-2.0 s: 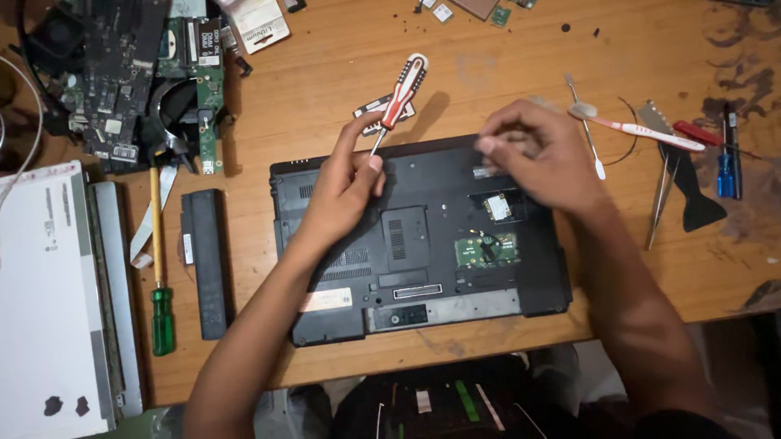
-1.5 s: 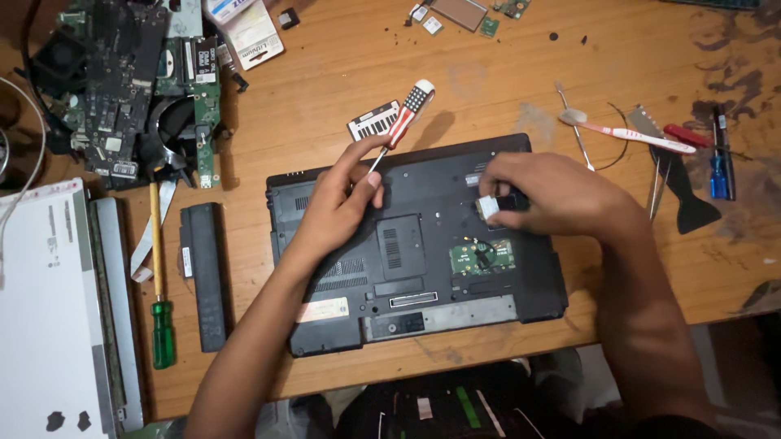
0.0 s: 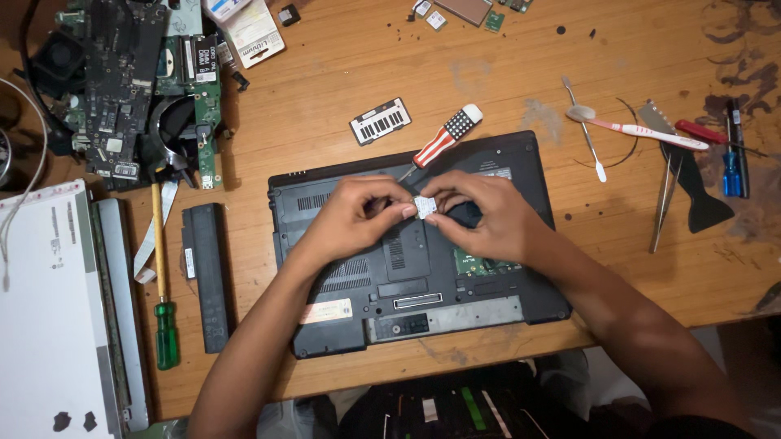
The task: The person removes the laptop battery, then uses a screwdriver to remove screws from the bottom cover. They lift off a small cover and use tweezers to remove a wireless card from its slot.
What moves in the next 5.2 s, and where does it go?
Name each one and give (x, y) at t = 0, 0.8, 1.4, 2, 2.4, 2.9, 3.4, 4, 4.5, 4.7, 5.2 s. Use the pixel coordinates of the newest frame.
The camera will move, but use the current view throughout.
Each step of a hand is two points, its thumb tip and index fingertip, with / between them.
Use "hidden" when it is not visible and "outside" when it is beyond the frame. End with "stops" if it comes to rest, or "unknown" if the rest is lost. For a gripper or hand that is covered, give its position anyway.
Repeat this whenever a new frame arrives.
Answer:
small wireless card with white label: (425, 207) (430, 204) (426, 204) (442, 222) (434, 217) (431, 212) (445, 180) (436, 190) (428, 205) (427, 204) (427, 194)
screwdriver with American flag handle: (428, 155) (429, 150) (426, 146) stops
left hand: (412, 211)/(411, 206) (414, 207)/(413, 205) (410, 206)/(410, 209) (406, 195)/(409, 199) (407, 196)/(408, 201) (407, 198)/(409, 203) (406, 197)/(408, 200) (404, 192)/(409, 196) (412, 208)/(413, 207) (411, 207)/(412, 207) (408, 202)/(411, 204)
right hand: (431, 222)/(426, 191) (440, 207)/(439, 204) (434, 232)/(421, 183) (434, 242)/(451, 205) (433, 237)/(438, 197) (434, 233)/(425, 189) (452, 198)/(437, 154) (443, 212)/(425, 168) (437, 225)/(415, 184) (437, 225)/(416, 184) (443, 212)/(433, 175)

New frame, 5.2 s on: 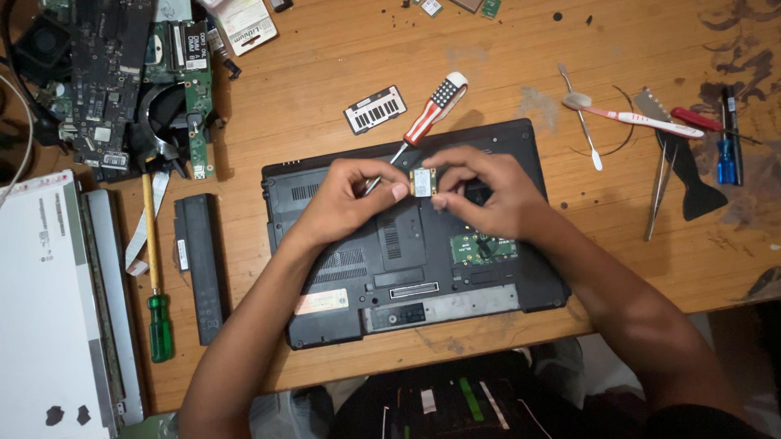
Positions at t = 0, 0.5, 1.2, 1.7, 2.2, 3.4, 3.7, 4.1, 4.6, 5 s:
small wireless card with white label: (422, 183) (443, 174) (433, 183) (423, 193) (424, 192) (429, 192) stops
screwdriver with American flag handle: (417, 132) (418, 131) (421, 134) (426, 140) (427, 140) (433, 151) stops
left hand: (403, 192)/(407, 194) (402, 192)/(406, 193) (404, 195)/(409, 195) (408, 203)/(413, 200) (409, 208)/(413, 197) (414, 224)/(419, 206) stops
right hand: (439, 202)/(428, 164) (455, 191)/(448, 152) (449, 201)/(438, 162) (438, 209)/(426, 172) (438, 208)/(425, 171) (445, 207)/(434, 171) stops

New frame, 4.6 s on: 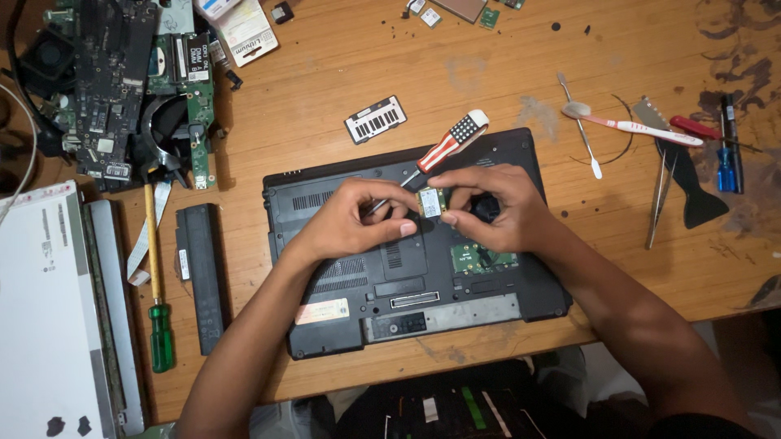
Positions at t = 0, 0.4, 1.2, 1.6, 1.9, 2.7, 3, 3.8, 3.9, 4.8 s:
small wireless card with white label: (431, 202) (431, 202) (454, 225) (450, 225) (447, 227) (427, 200) (421, 205) (421, 207) (421, 208) (417, 203)
screwdriver with American flag handle: (432, 159) (432, 159) (433, 160) (433, 159) (430, 157) (422, 146) stops
left hand: (414, 232)/(422, 213) (413, 233)/(421, 214) (415, 233)/(423, 215) (415, 233)/(423, 215) (415, 224)/(422, 211) (410, 206)/(415, 203) (406, 201)/(409, 204) (407, 201)/(406, 208) (407, 201)/(407, 208) (406, 205)/(402, 214)
right hand: (444, 216)/(433, 181) (445, 216)/(434, 182) (469, 237)/(449, 201) (466, 236)/(447, 200) (467, 238)/(448, 207) (439, 197)/(438, 205) (434, 211)/(427, 203) (428, 224)/(421, 191) (429, 224)/(421, 191) (426, 222)/(427, 208)

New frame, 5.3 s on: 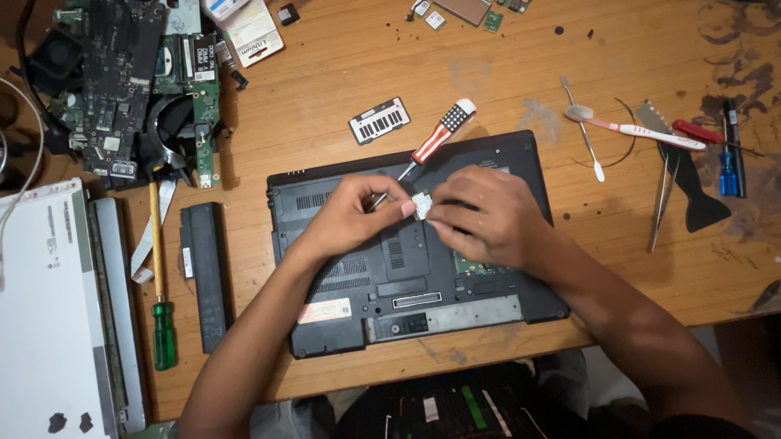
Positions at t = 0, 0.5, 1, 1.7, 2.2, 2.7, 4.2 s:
small wireless card with white label: (422, 205) (423, 205) (424, 204) (426, 209) (425, 210) (426, 222) (501, 114)
screwdriver with American flag handle: (426, 149) (428, 150) (426, 147) (430, 152) (430, 154) (428, 153) (325, 104)
left hand: (412, 210)/(408, 216) (414, 211)/(411, 217) (412, 208)/(411, 214) (413, 212)/(413, 218) (412, 213)/(410, 220) (407, 200)/(409, 216) (322, 132)/(350, 161)
right hand: (435, 221)/(434, 212) (434, 222)/(434, 211) (437, 223)/(431, 181) (436, 222)/(428, 190) (434, 229)/(428, 191) (430, 238)/(438, 205) (504, 105)/(517, 112)

